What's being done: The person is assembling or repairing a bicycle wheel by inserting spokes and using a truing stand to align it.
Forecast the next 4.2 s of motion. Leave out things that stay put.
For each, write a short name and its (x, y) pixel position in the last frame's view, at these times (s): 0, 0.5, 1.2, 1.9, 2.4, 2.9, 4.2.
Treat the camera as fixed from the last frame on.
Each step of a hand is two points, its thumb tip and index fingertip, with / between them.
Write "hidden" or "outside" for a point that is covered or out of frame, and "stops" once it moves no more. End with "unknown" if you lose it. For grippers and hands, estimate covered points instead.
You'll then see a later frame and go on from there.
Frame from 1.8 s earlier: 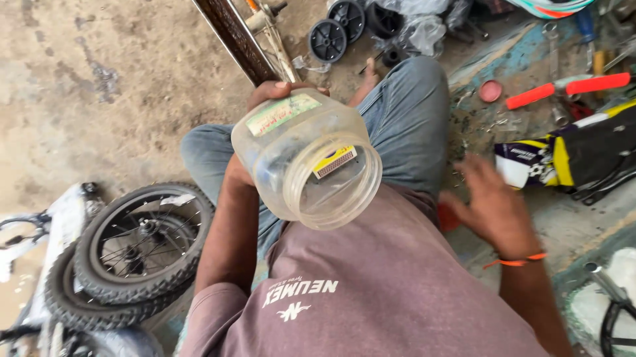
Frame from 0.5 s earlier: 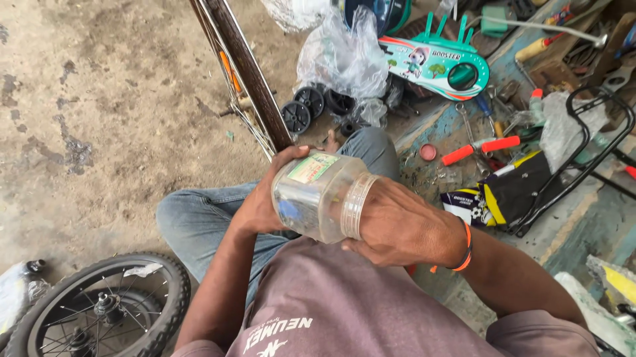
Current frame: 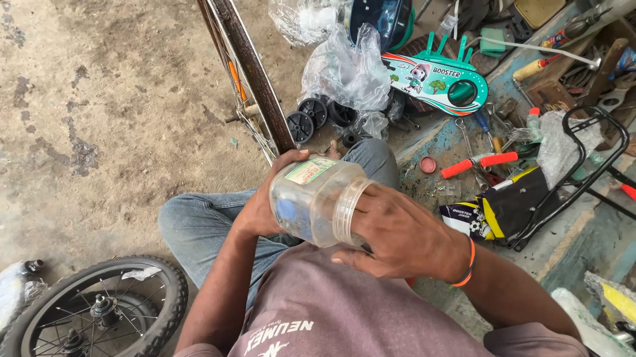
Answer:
clear plastic jar: (318, 200) (319, 198) (321, 194) (306, 202) (304, 199) (296, 192) hidden
rusty spoked bicycle wheel: (248, 81) (248, 81) (248, 81) (248, 81) (248, 81) (248, 81) (287, 126)
small round metal spoke key: hidden hidden hidden (345, 216) (351, 221) (414, 190) hidden
left hand: (313, 241)/(307, 150) (315, 238)/(303, 151) (316, 233)/(302, 147) (307, 239)/(296, 151) (303, 235)/(294, 147) (307, 214)/(293, 140) (209, 112)/(204, 90)
right hand: (335, 263)/(321, 207) (332, 264)/(319, 214) (333, 256)/(317, 202) (345, 239)/(354, 215) (359, 225)/(354, 206) (385, 215)/(368, 187) (484, 221)/(480, 206)

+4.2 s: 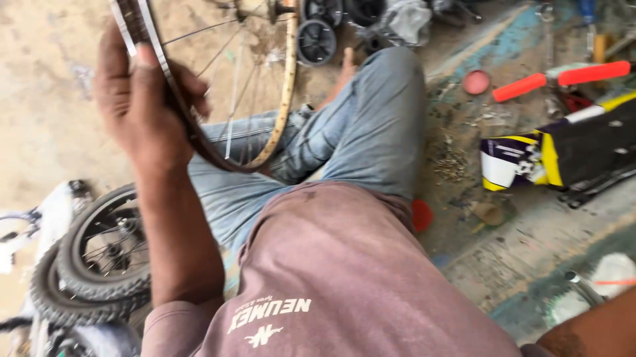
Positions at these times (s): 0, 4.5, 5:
rusty spoked bicycle wheel: (219, 69) hidden (207, 17)
right hand: (551, 171)/(551, 151) (179, 134)/(154, 119) (168, 140)/(150, 124)

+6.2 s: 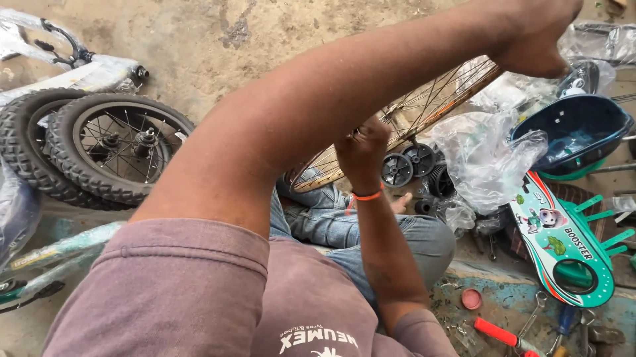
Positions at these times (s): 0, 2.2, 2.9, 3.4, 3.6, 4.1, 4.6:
small round metal spoke key: (358, 132) (372, 140) (365, 140) (360, 140) (358, 140) (360, 139) hidden
left hand: (556, 67)/(553, 26) (587, 68)/(556, 47) (544, 54)/(575, 12) (551, 63)/(548, 24) (558, 57)/(555, 17) (559, 56)/(560, 15) (554, 59)/(558, 20)
right hand: (333, 124)/(342, 114) (353, 139)/(368, 125) (337, 142)/(349, 126) (345, 138)/(363, 119) (337, 124)/(341, 117) (333, 131)/(349, 123) (340, 146)/(333, 126)

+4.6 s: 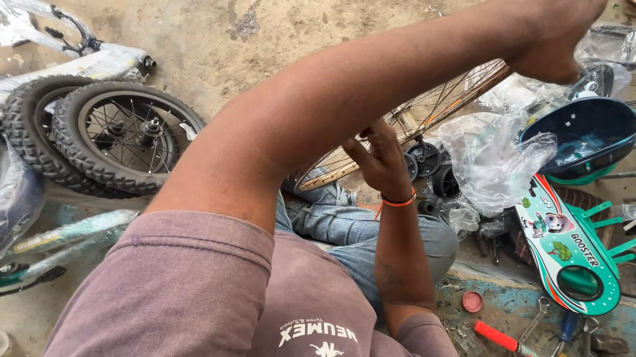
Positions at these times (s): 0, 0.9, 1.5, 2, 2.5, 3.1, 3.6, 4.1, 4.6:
rusty spoked bicycle wheel: (417, 114) (419, 115) (413, 113) (417, 114) (416, 111) (416, 108) (422, 120) (448, 94) (438, 128)
left hand: (568, 63)/(575, 24) (556, 66)/(554, 33) (560, 61)/(557, 30) (559, 69)/(550, 32) (577, 73)/(568, 49) (568, 61)/(546, 44) (579, 79)/(565, 37) (444, 99)/(452, 49) (382, 174)/(402, 132)
right hand: (348, 141)/(342, 120) (342, 132)/(347, 126) (346, 124)/(349, 117) (366, 133)/(373, 120) (348, 149)/(350, 124) (368, 141)/(371, 116) (357, 130)/(357, 118) (394, 118)/(401, 87) (455, 99)/(462, 107)

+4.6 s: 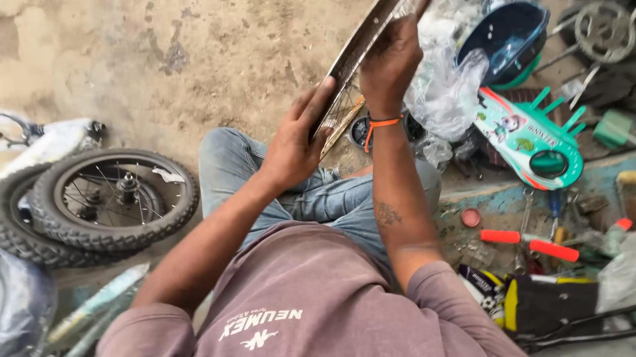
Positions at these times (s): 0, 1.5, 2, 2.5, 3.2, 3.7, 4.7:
rusty spoked bicycle wheel: (360, 60) (351, 53) (352, 53) (355, 54) (360, 52) (370, 36) (369, 40)
left hand: (323, 129)/(322, 77) (289, 115)/(304, 56) (288, 117)/(304, 55) (292, 120)/(307, 58) (292, 121)/(310, 60) (300, 123)/(317, 64) (314, 127)/(298, 65)
right hand: (367, 22)/(377, 28) (318, 89)/(324, 57) (307, 92)/(320, 61) (307, 86)/(322, 60) (321, 89)/(329, 75) (331, 89)/(336, 78) (334, 98)/(343, 85)

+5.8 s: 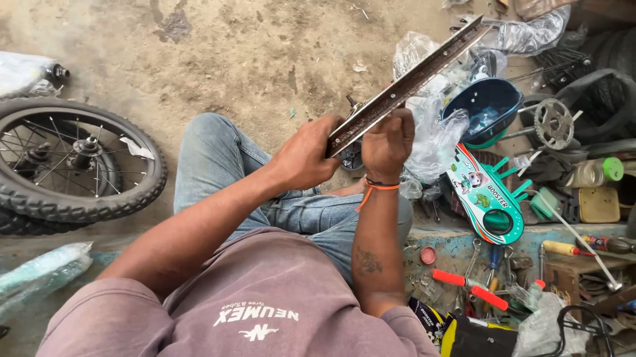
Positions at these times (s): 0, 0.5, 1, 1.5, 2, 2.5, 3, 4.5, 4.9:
left hand: (333, 151)/(342, 126) (331, 154)/(338, 130) (332, 155)/(338, 128) (332, 155)/(335, 131) stops
right hand: (395, 122)/(398, 111) (373, 113)/(385, 94) (374, 112)/(380, 95) (380, 117)/(395, 101) (378, 121)/(396, 102) (375, 115)/(394, 99) (381, 115)/(398, 96) (377, 117)/(389, 98) (370, 96)/(375, 89)

